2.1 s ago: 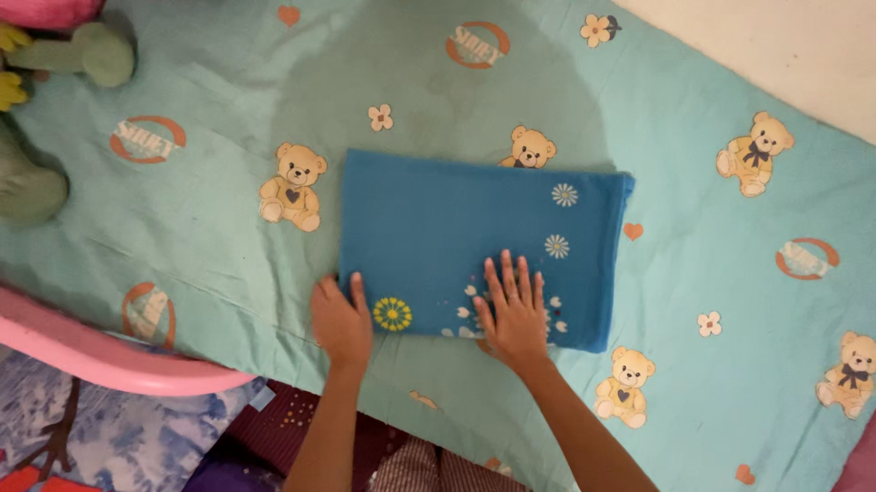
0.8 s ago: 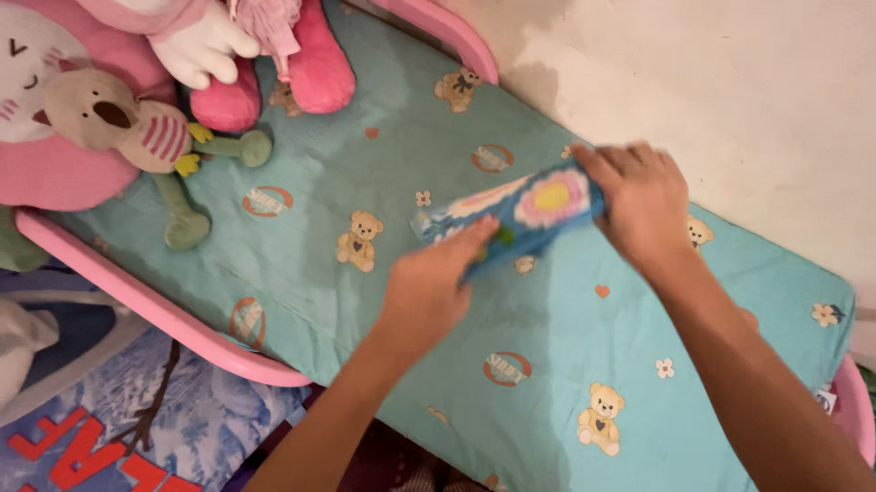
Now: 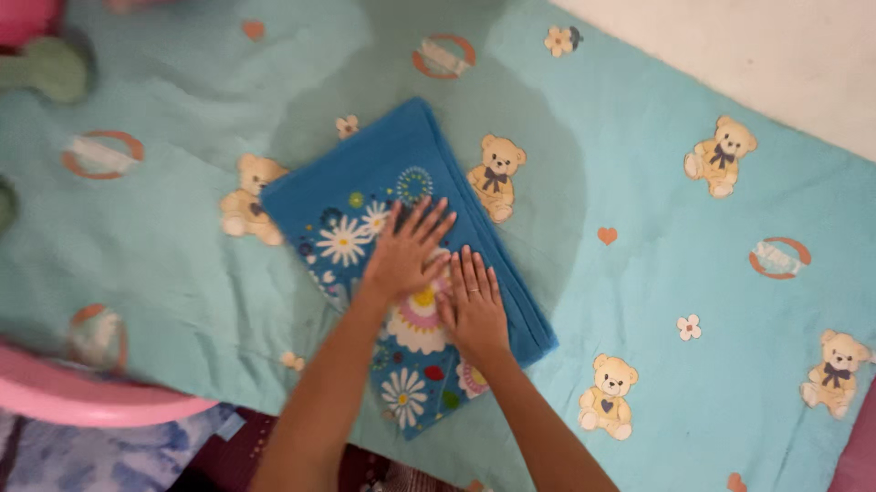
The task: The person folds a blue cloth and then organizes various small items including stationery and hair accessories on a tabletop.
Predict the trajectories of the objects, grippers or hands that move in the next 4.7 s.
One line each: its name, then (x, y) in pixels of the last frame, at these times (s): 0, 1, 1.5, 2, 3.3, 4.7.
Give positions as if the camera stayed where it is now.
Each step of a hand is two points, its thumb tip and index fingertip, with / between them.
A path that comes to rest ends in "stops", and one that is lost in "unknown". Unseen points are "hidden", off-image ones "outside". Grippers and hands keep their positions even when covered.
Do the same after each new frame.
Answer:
blue floral cloth: (411, 267) (403, 262) (403, 266) (404, 269) (405, 265) (391, 257)
left hand: (446, 250)/(448, 210) (314, 240)/(297, 201) (393, 288)/(361, 248) (408, 402)/(372, 358) (397, 321)/(377, 283) (327, 218)/(301, 176)
right hand: (441, 295)/(456, 256) (367, 383)/(364, 342) (434, 338)/(438, 298) (531, 336)/(553, 299) (412, 334)/(419, 290) (347, 192)/(357, 139)

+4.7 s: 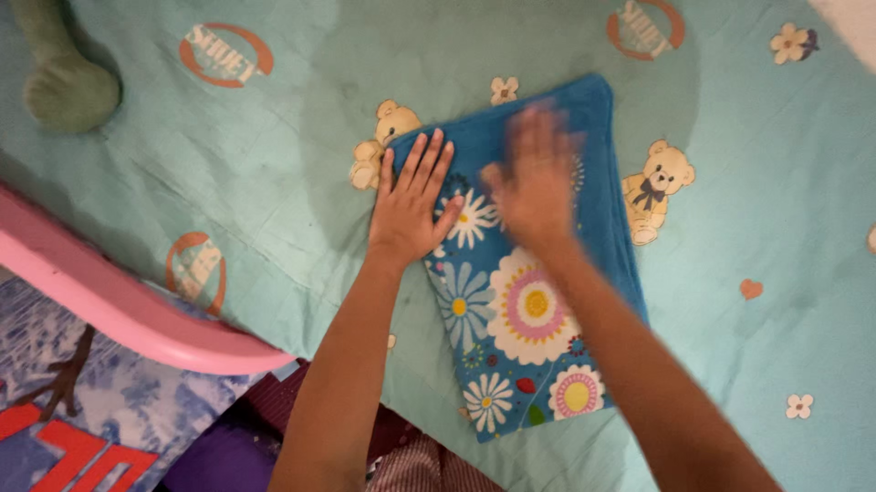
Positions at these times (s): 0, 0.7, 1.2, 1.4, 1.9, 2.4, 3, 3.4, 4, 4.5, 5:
blue floral cloth: (520, 260) (519, 255) (519, 258) (524, 257) (524, 254) (529, 254) (527, 263) (533, 269) (521, 233) (524, 234) (524, 240)
left hand: (460, 198)/(447, 142) (460, 198)/(448, 142) (461, 201)/(452, 147) (463, 200)/(454, 146) (528, 297)/(526, 252) (530, 395)/(536, 354) (455, 348)/(488, 308) (457, 366)/(480, 321) (438, 263)/(426, 268) (510, 208)/(511, 158) (481, 238)/(440, 197)
right hand: (487, 172)/(520, 115) (485, 160)/(509, 109) (547, 148)/(583, 98) (482, 246)/(485, 198) (544, 295)/(555, 253) (563, 363)/(592, 323) (650, 310)/(606, 278) (662, 339)/(600, 295) (613, 254)/(607, 268) (505, 210)/(521, 160) (552, 245)/(583, 202)

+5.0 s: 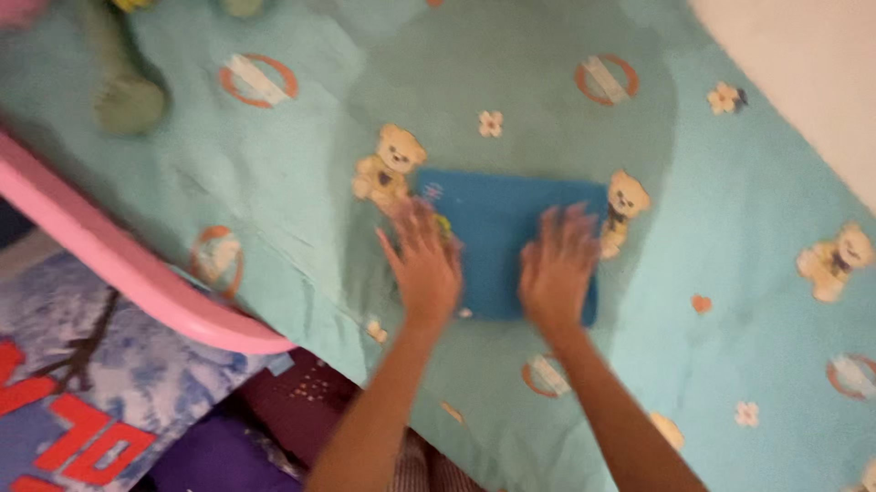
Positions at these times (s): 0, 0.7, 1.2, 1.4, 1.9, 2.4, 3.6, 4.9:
blue floral cloth: (504, 246) (513, 240) (422, 231) (395, 142) (382, 146) (382, 146) hidden hidden
left hand: (466, 241)/(433, 204) (470, 279)/(447, 230) (164, 190)/(38, 78) (123, 292)/(70, 229) outside unknown
right hand: (527, 249)/(553, 214) (534, 234)/(567, 140) (453, 229)/(465, 182) (451, 94)/(454, 79) (409, 401)/(429, 307) unknown

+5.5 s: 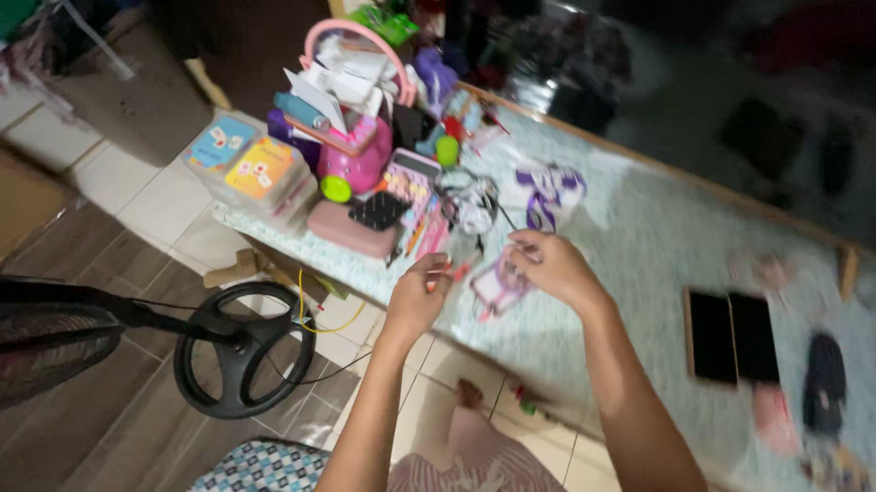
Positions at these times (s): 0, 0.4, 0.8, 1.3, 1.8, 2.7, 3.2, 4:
red hair bow: (453, 127) (453, 127) (455, 131) (464, 65) (511, 84) (541, 118) (578, 148) (465, 149)
small clear bottle with light blue cap: hidden hidden (475, 115) (475, 115) (475, 115) (535, 111) stops
blue-gray tube: hidden (433, 135) (433, 135) (433, 135) (433, 135) (462, 148) (481, 156) (476, 187)
left hand: (449, 274)/(446, 258) (442, 227)/(437, 217) (426, 195)/(423, 191) (437, 190)/(434, 182) (435, 188)/(432, 183) (446, 149)/(436, 141) (486, 169)/(473, 166) (433, 192)/(431, 183)
right hand: (512, 254)/(513, 242) (496, 108)/(493, 108) (467, 140)/(467, 133) (480, 72)/(479, 62) (494, 96)/(501, 92) (525, 126)/(542, 127) (555, 155)/(566, 142) (453, 161)/(462, 142)

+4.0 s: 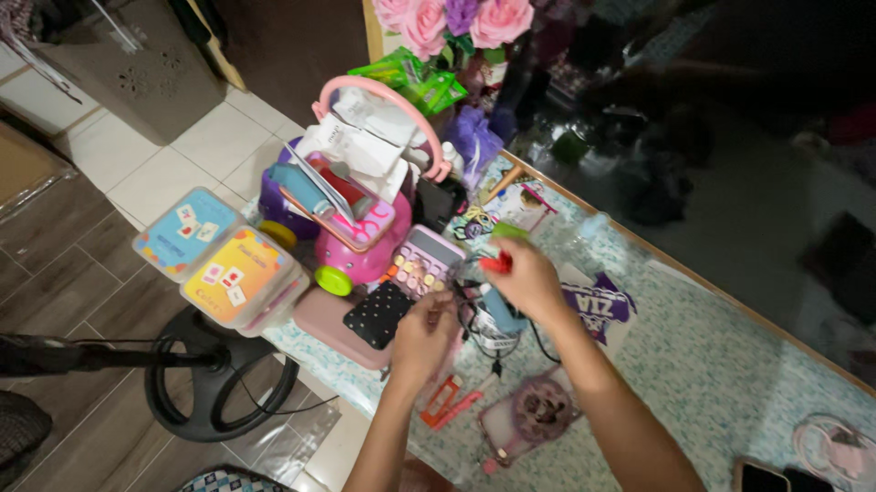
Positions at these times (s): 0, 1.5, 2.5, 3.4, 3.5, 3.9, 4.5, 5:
red hair bow: (495, 262) (522, 258) (450, 146) (528, 227) (541, 279) (709, 398) (687, 412) (685, 408)
black hair bow: (438, 202) (495, 225) (450, 280) (446, 290) (475, 302) (652, 374) (643, 371) (644, 369)
white bottle with green label: (452, 160) hidden (427, 136) (371, 169) stops
bunch of small hair ties: (474, 225) (474, 225) (474, 225) (474, 225) (474, 225) (474, 225) (474, 225) (496, 230)
left hand: (447, 312)/(447, 295) (477, 240)/(467, 210) (430, 283)/(422, 276) (427, 290)/(434, 278) (459, 306)/(462, 293) (520, 353)/(523, 335) (483, 239)/(481, 200) (486, 248)/(485, 218)
right hand: (478, 270)/(493, 243) (507, 245)/(506, 241) (433, 136)/(439, 102) (490, 219)/(486, 212) (511, 283)/(503, 262) (670, 374)/(682, 348) (662, 390)/(672, 367) (659, 381)/(668, 363)

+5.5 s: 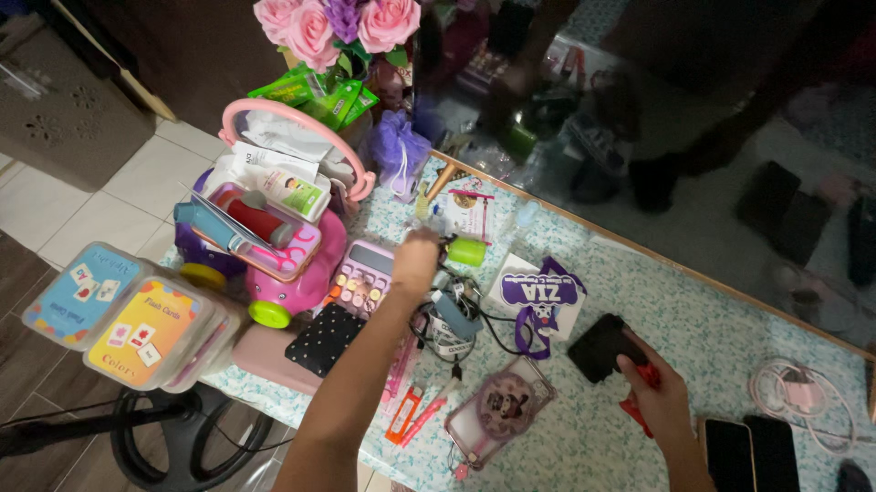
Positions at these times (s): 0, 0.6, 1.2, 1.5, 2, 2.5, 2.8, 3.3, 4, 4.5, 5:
red hair bow: (645, 383) (671, 381) (701, 422) (723, 456) (701, 469) (677, 452) (660, 441) (641, 422) (678, 454) (638, 405) (486, 332)
bunch of small hair ties: (441, 247) (469, 268) (629, 399) (622, 419) (590, 407) (586, 404) (591, 406) (585, 409) (620, 408) (595, 433) hidden
black hair tie: hidden hidden hidden (676, 381) (675, 408) (658, 400) stops
left hand: (429, 246)/(431, 240) (473, 274)/(474, 260) (625, 403)/(632, 393) (623, 419)/(630, 405) (588, 412)/(594, 397) (579, 407)/(586, 390) (573, 404)/(578, 388) (547, 391)/(551, 380) (635, 441)/(631, 409) (585, 419)/(574, 376) (308, 268)/(304, 258)
right hand: (618, 355)/(627, 335) (638, 363)/(667, 327) (676, 377)/(659, 376) (719, 398)/(708, 399) (703, 415)/(688, 417) (651, 439)/(653, 423) (637, 432)/(637, 418) (610, 400)/(612, 399) (657, 395)/(647, 395) (612, 364)/(606, 362) (449, 325)/(442, 306)

